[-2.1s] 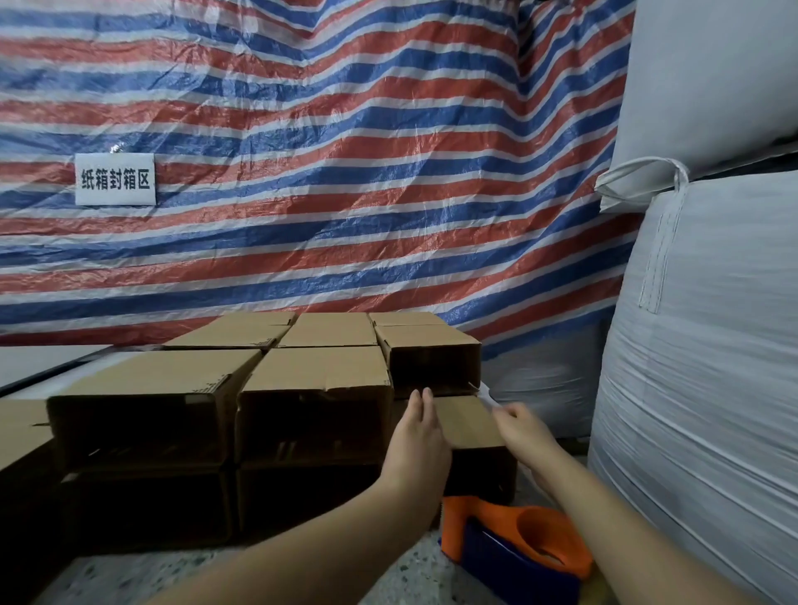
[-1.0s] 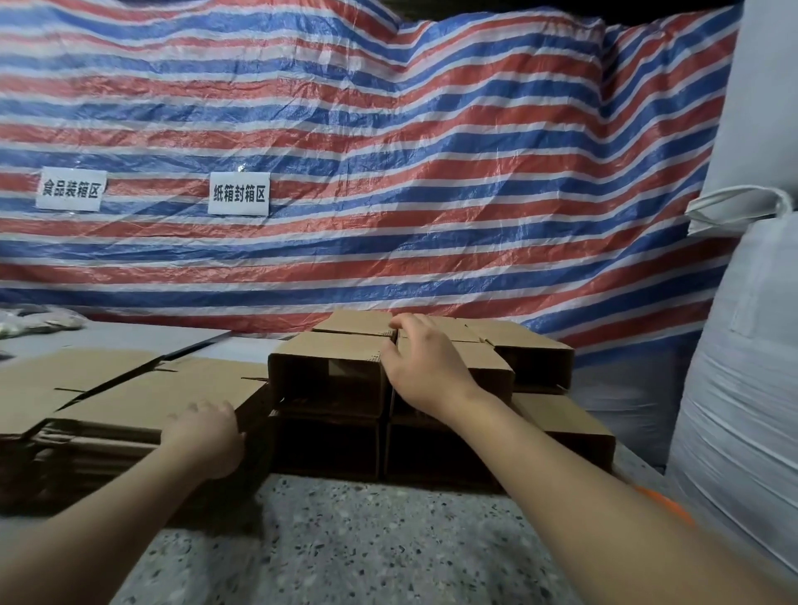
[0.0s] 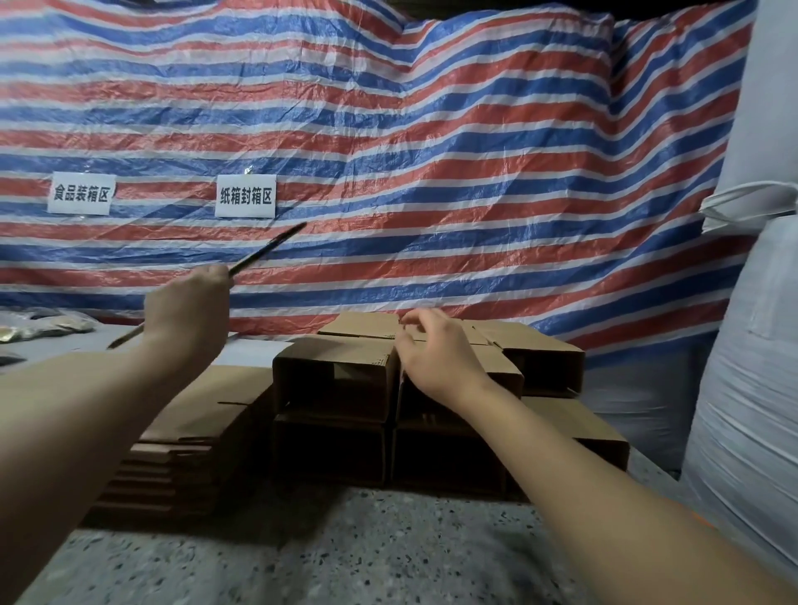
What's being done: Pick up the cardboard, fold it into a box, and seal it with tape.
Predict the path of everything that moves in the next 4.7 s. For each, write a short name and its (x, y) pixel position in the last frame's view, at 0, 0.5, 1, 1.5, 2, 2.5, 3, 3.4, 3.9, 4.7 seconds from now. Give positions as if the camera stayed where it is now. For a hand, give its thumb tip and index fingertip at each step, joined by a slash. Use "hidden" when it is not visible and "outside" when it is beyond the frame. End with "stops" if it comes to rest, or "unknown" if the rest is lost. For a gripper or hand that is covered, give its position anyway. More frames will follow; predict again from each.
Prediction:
brown cardboard box: (237, 266) (400, 214) (471, 305) (465, 439) (457, 507) (478, 500) (480, 524) stops
left hand: (209, 286)/(212, 285) (353, 173)/(351, 183) (369, 174)/(369, 179) (371, 309)/(364, 334) (377, 381)/(357, 404) (378, 374)/(395, 394) (396, 391)/(422, 420) (391, 398)/(431, 433) (438, 441)/(424, 412) (407, 428)/(418, 444)
right hand: (397, 327)/(399, 317) (538, 154)/(556, 159) (569, 178)/(551, 189) (563, 334)/(529, 348) (554, 391)/(515, 418) (562, 391)/(539, 420) (585, 417)/(540, 427) (587, 439)/(536, 448) (581, 450)/(539, 467) (554, 454)/(552, 492)

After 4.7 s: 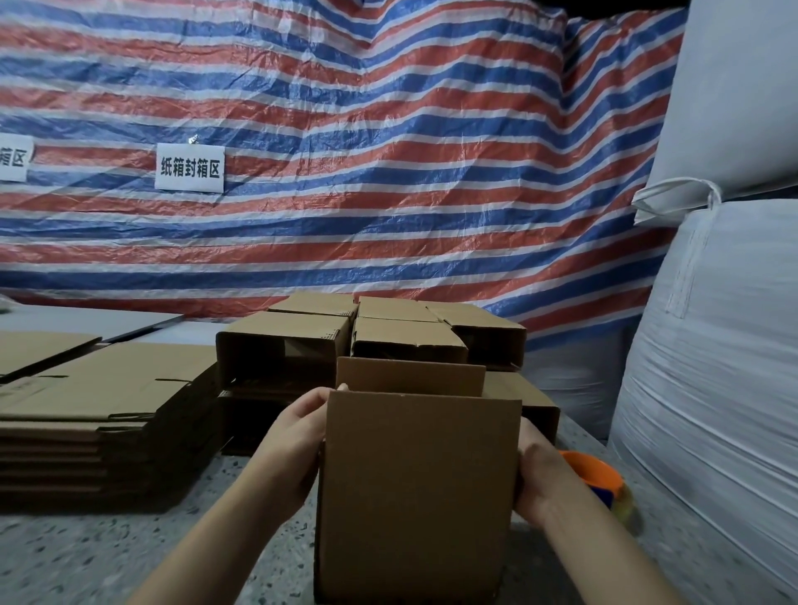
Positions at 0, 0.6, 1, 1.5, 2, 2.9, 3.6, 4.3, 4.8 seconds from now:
brown cardboard box: (418, 484) (414, 489) (414, 491) (414, 500) (415, 501) (416, 505) (417, 507) (418, 497) (418, 497)
orange and blue tape dispenser: (596, 480) (596, 480) (596, 480) (596, 480) (596, 480) (562, 491) (557, 386) (448, 357) (441, 358)
left hand: (351, 393)/(363, 409) (358, 394)/(365, 404) (354, 405)/(342, 364) (353, 411)/(354, 405) (361, 407)/(358, 404) (461, 434)/(455, 401) (461, 435)/(456, 404) (394, 353)/(416, 375) (363, 338)/(383, 347)
right hand: (491, 415)/(485, 445) (487, 405)/(463, 431) (479, 403)/(455, 406) (482, 412)/(467, 407) (474, 409)/(463, 417) (522, 461)/(552, 468) (556, 355)/(555, 393) (434, 305)/(444, 336) (430, 304)/(436, 340)

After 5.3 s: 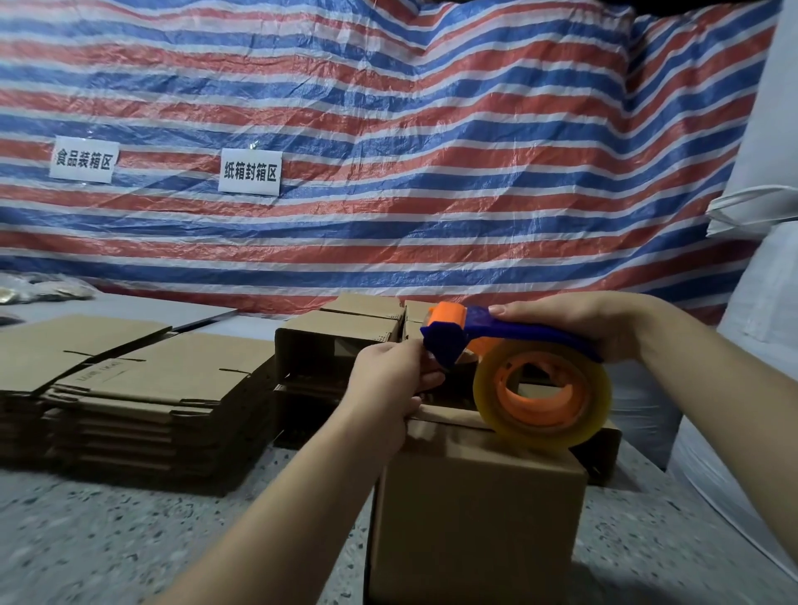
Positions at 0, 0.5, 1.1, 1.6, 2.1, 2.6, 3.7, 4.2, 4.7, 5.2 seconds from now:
orange and blue tape dispenser: (526, 377) (552, 382) (517, 385) (511, 388) (505, 392) (508, 390) (582, 398) (585, 397) (642, 417) (648, 422)
left hand: (424, 349)/(434, 351) (384, 354)/(397, 368) (366, 381)/(370, 413) (368, 414)/(363, 438) (382, 416)/(384, 454) (410, 428)/(381, 389) (427, 437)/(413, 406) unknown
right hand: (492, 311)/(488, 338) (505, 324)/(511, 344) (448, 347)/(479, 366) (439, 349)/(473, 368) (434, 355)/(460, 367) (439, 358)/(466, 369) (514, 380)/(546, 384) (520, 383)/(538, 391) (574, 387)/(602, 399) (590, 396)/(607, 405)

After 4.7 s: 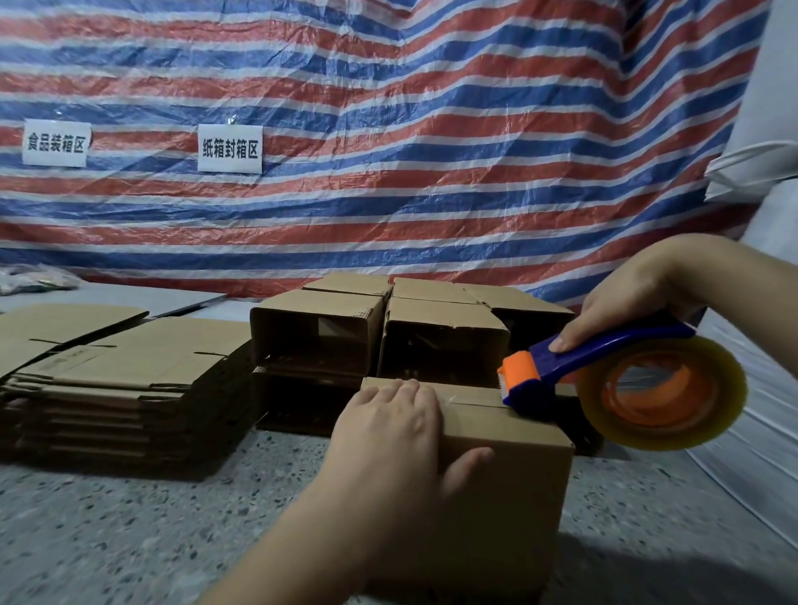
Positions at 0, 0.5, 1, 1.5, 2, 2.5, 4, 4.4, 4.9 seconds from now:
orange and blue tape dispenser: (630, 380) (635, 386) (690, 417) (712, 402) (713, 444) (582, 455) (612, 478) stops
left hand: (499, 450)/(437, 370) (552, 466)/(488, 386) (567, 475)/(493, 399) (575, 465)/(542, 401) (572, 462)/(543, 394) (578, 462)/(550, 391) (576, 461)/(544, 369) (568, 447)/(540, 359) (459, 357)/(428, 298)
right hand: (557, 353)/(590, 365) (574, 361)/(596, 372) (615, 389)/(646, 407) (645, 363)/(662, 389) (656, 444)/(685, 407) (551, 458)/(591, 464) (539, 445)/(521, 469) (567, 390)/(510, 380) (565, 431)/(560, 387)

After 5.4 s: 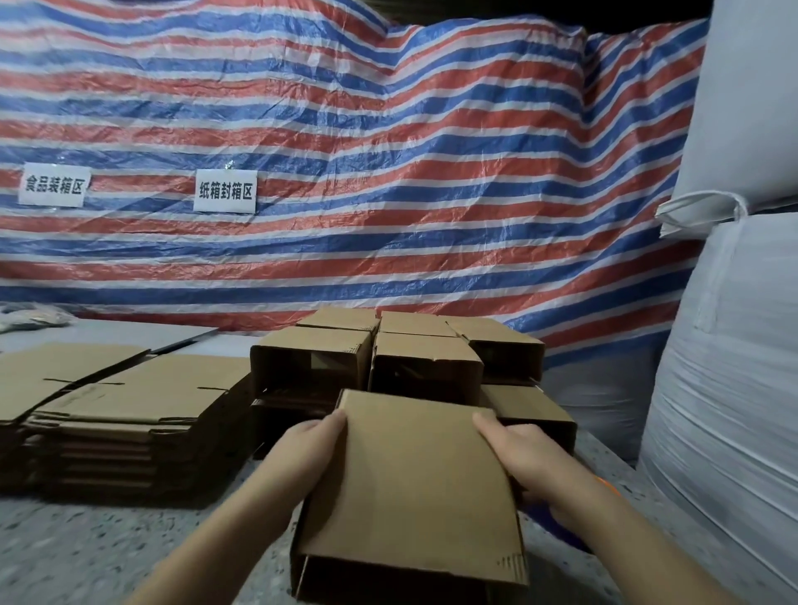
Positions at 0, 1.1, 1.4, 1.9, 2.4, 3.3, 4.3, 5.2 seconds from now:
brown cardboard box: (411, 493) (553, 336) (557, 351) (527, 376) stops
brown cardboard box: (152, 388) (152, 388) (152, 388) (152, 388) (152, 388) (151, 385) (305, 219) (437, 465)
left hand: (339, 404)/(344, 424) (512, 339)/(491, 292) (501, 342)/(504, 328) (487, 366)/(482, 361) (516, 327)/(497, 324) (237, 395)/(211, 380) (254, 194)/(256, 202) (374, 385)/(361, 383)
right hand: (476, 409)/(470, 446) (612, 312)/(594, 320) (598, 327)/(586, 337) (570, 359)/(554, 372) (557, 319)/(552, 326) (392, 361)/(386, 377) (419, 205)/(418, 226) (519, 375)/(515, 398)

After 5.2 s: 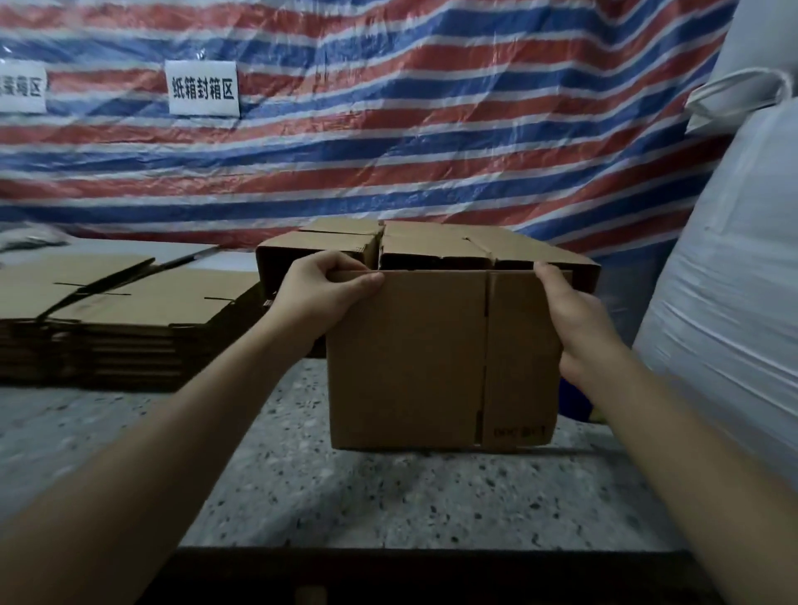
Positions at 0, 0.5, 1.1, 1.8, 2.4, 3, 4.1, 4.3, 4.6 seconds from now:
left hand: (385, 270)/(372, 269) (375, 266)/(377, 281) (391, 242)/(392, 249) (383, 273)/(396, 261) (384, 276)/(410, 304) (384, 294)/(406, 301) (381, 293)/(410, 304) (357, 263)/(415, 294) (389, 295)/(387, 283)
right hand: (531, 260)/(524, 286) (531, 269)/(536, 290) (517, 250)/(487, 273) (527, 257)/(486, 272) (532, 281)/(489, 296) (542, 287)/(496, 295) (511, 304)/(503, 294) (508, 298)/(490, 309) (531, 276)/(489, 310)

